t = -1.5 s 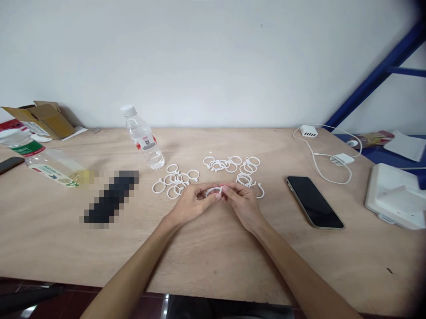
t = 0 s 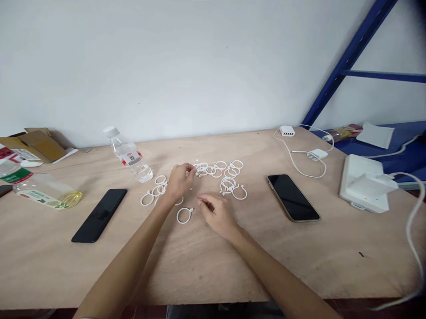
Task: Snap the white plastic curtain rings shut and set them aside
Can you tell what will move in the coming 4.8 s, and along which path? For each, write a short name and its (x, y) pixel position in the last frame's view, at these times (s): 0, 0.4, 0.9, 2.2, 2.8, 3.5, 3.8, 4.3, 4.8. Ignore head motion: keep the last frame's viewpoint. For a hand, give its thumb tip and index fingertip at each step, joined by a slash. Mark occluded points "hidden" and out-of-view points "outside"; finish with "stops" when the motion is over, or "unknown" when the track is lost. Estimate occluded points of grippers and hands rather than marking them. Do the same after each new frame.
white plastic curtain ring: (194, 170) (205, 189) (198, 193) (180, 196) hidden hidden hidden hidden hidden
white plastic curtain ring: hidden hidden hidden hidden (195, 182) (198, 198) (180, 187) hidden hidden
white plastic curtain ring: hidden hidden hidden hidden hidden hidden hidden (200, 169) (198, 182)
left hand: (195, 168)/(196, 171) (197, 192)/(198, 192) (207, 201)/(204, 185) (188, 172)/(194, 167) (195, 184)/(197, 185) (203, 202)/(208, 193) (178, 185)/(183, 175) (200, 171)/(202, 172) (202, 184)/(201, 179)
right hand: (201, 201)/(194, 197) (203, 196)/(199, 198) (203, 195)/(197, 199) (201, 198)/(196, 196) (205, 191)/(204, 186) (204, 194)/(201, 194) (202, 197)/(196, 194) (203, 197)/(198, 194) (211, 186)/(206, 185)

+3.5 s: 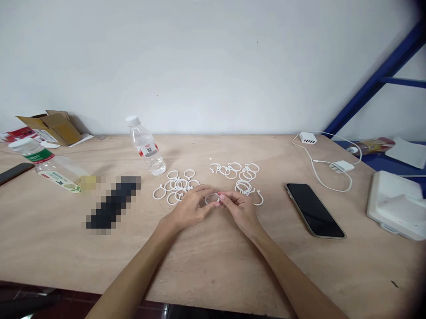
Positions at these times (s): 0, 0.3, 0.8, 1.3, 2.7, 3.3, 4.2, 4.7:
white plastic curtain ring: (212, 198) (193, 184) hidden hidden hidden hidden hidden hidden
white plastic curtain ring: hidden hidden (213, 168) (213, 182) (213, 195) (192, 182) hidden hidden
white plastic curtain ring: hidden hidden hidden hidden (224, 168) (224, 168) (215, 176) (213, 193)
left hand: (218, 204)/(223, 194) (191, 182)/(196, 173) (214, 170)/(214, 171) (217, 184)/(216, 179) (222, 197)/(224, 192) (197, 180)/(196, 167) (223, 182)/(212, 180) (219, 197)/(212, 197)
right hand: (220, 195)/(215, 195) (217, 198)/(210, 194) (218, 198)/(212, 194) (227, 187)/(221, 186) (223, 191)/(221, 199) (213, 201)/(210, 210) (217, 195)/(216, 207) (227, 187)/(221, 187)

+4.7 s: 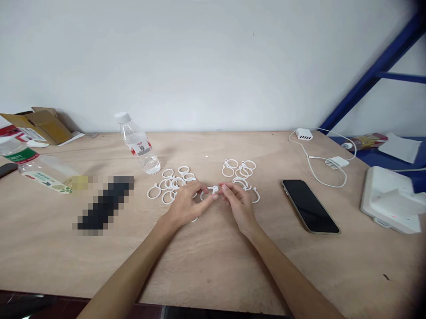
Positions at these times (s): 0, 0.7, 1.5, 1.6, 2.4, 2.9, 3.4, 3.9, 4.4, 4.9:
white plastic curtain ring: (209, 191) (199, 188) hidden hidden hidden hidden hidden hidden hidden hidden
white plastic curtain ring: hidden hidden (223, 180) (219, 181) (209, 199) (200, 191) (191, 190) hidden hidden hidden
white plastic curtain ring: hidden hidden hidden hidden hidden hidden (237, 191) (218, 193) (213, 193) (216, 189)
left hand: (215, 195)/(208, 196) (206, 191)/(199, 196) (221, 185)/(219, 184) (216, 188)/(215, 186) (208, 206)/(220, 201) (200, 197)/(205, 188) (238, 198)/(231, 198) (213, 191)/(215, 190) (220, 203)/(221, 183) (214, 187)/(217, 180)
right hand: (223, 185)/(218, 186) (217, 190)/(212, 191) (220, 192)/(213, 192) (220, 192)/(212, 192) (217, 191)/(215, 200) (214, 195)/(210, 190) (255, 178)/(243, 182) (216, 199)/(214, 185) (218, 191)/(212, 194) (219, 189)/(211, 189)

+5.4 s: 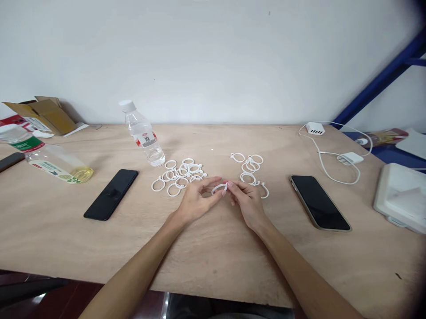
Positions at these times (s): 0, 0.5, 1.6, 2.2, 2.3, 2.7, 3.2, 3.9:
white plastic curtain ring: (219, 189) (199, 180) hidden hidden hidden hidden hidden hidden
white plastic curtain ring: hidden hidden (244, 162) (222, 191) (222, 191) (217, 193) (204, 187) (205, 186)
left hand: (226, 191)/(224, 179) (202, 179)/(206, 167) (245, 175)/(248, 175) (223, 199)/(221, 197) (223, 197)/(221, 195) (217, 196)/(219, 194) (211, 193)/(216, 184) (215, 192)/(215, 182)
right hand: (228, 182)/(222, 184) (225, 188)/(218, 187) (224, 186)/(219, 190) (228, 181)/(224, 181) (227, 181)/(224, 181) (224, 185)/(220, 189) (240, 185)/(238, 177) (238, 185)/(241, 177)

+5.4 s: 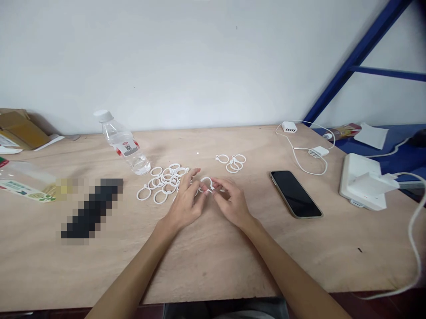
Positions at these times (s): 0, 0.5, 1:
white plastic curtain ring: (206, 184) (207, 188) (196, 187)
left hand: (206, 192)/(207, 191) (208, 194)/(211, 185) (202, 189)/(200, 184)
right hand: (215, 190)/(210, 179) (213, 187)/(209, 187) (223, 183)/(220, 181)

